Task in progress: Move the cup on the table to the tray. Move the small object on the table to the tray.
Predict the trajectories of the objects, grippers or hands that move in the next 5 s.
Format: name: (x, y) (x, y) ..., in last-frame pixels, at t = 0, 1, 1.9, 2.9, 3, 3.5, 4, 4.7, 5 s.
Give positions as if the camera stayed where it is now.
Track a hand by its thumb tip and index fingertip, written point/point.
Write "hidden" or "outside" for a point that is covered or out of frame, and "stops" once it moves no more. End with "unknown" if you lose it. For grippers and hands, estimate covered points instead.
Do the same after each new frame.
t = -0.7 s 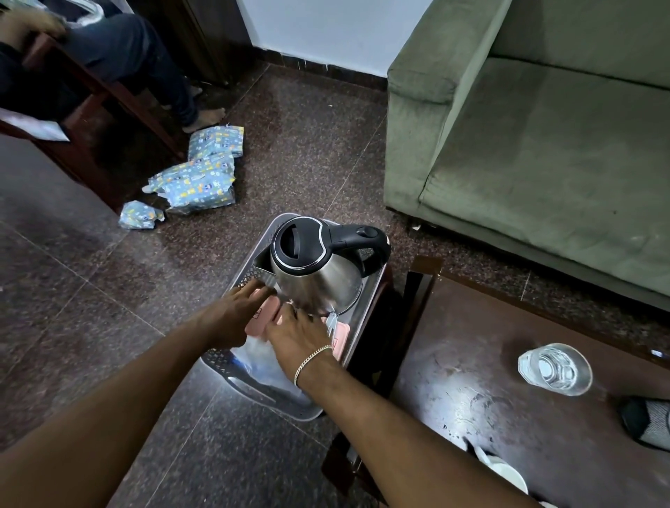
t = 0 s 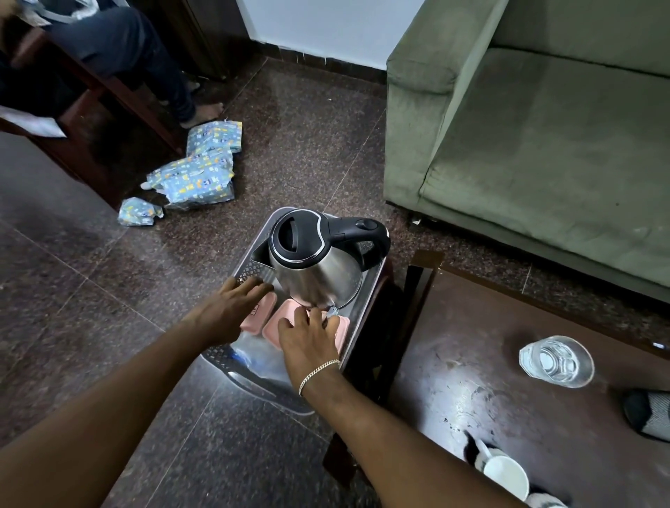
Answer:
white cup: (505, 477) (505, 477) (484, 465) (248, 352) (250, 351) (250, 347) (246, 347) (240, 345) (240, 345)
white cup: (546, 502) hidden outside (284, 379) (283, 377) (284, 371) (286, 375) (295, 378) (295, 378)
left hand: (238, 331)/(269, 287) (496, 503)/(497, 441) (475, 487)/(487, 434) (248, 375)/(252, 328) (248, 374)/(256, 325) (246, 370)/(254, 322) (250, 376)/(244, 316) (537, 473)/(512, 386) outside
right hand: (299, 332)/(290, 328) outside/(552, 493) outside/(546, 483) (278, 397)/(299, 343) (277, 395)/(298, 353) (274, 391)/(300, 352) (283, 391)/(303, 341) (557, 484)/(574, 438) outside

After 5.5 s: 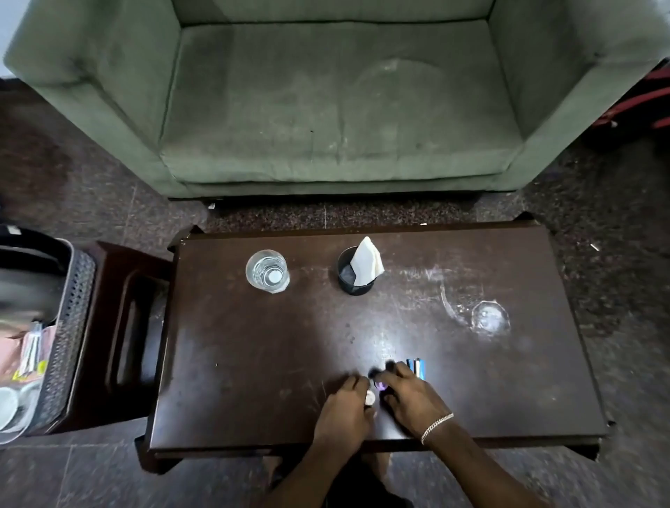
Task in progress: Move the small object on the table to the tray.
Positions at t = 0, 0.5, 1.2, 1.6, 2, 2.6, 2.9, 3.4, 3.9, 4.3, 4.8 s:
small cream round object: (370, 397) (323, 383) outside outside outside stops
small purple round object: (380, 385) (339, 371) (9, 353) outside outside stops
small blue stapler: (417, 369) (417, 369) (417, 369) (417, 369) (417, 369) (417, 369) (417, 369) (415, 372) (414, 370) (364, 351) (177, 336)
left hand: (372, 405)/(371, 387) (320, 388)/(320, 384) outside outside outside outside (170, 363)/(162, 331) (371, 383)/(373, 352) (387, 383)/(391, 354) (347, 353)/(341, 333) (150, 356)/(143, 330)
right hand: (391, 399)/(375, 383) (338, 377)/(333, 372) outside outside outside (28, 367)/(30, 345) (185, 359)/(188, 338) (401, 383)/(409, 364) (408, 382)/(413, 362) (357, 367)/(358, 337) (161, 350)/(146, 334)

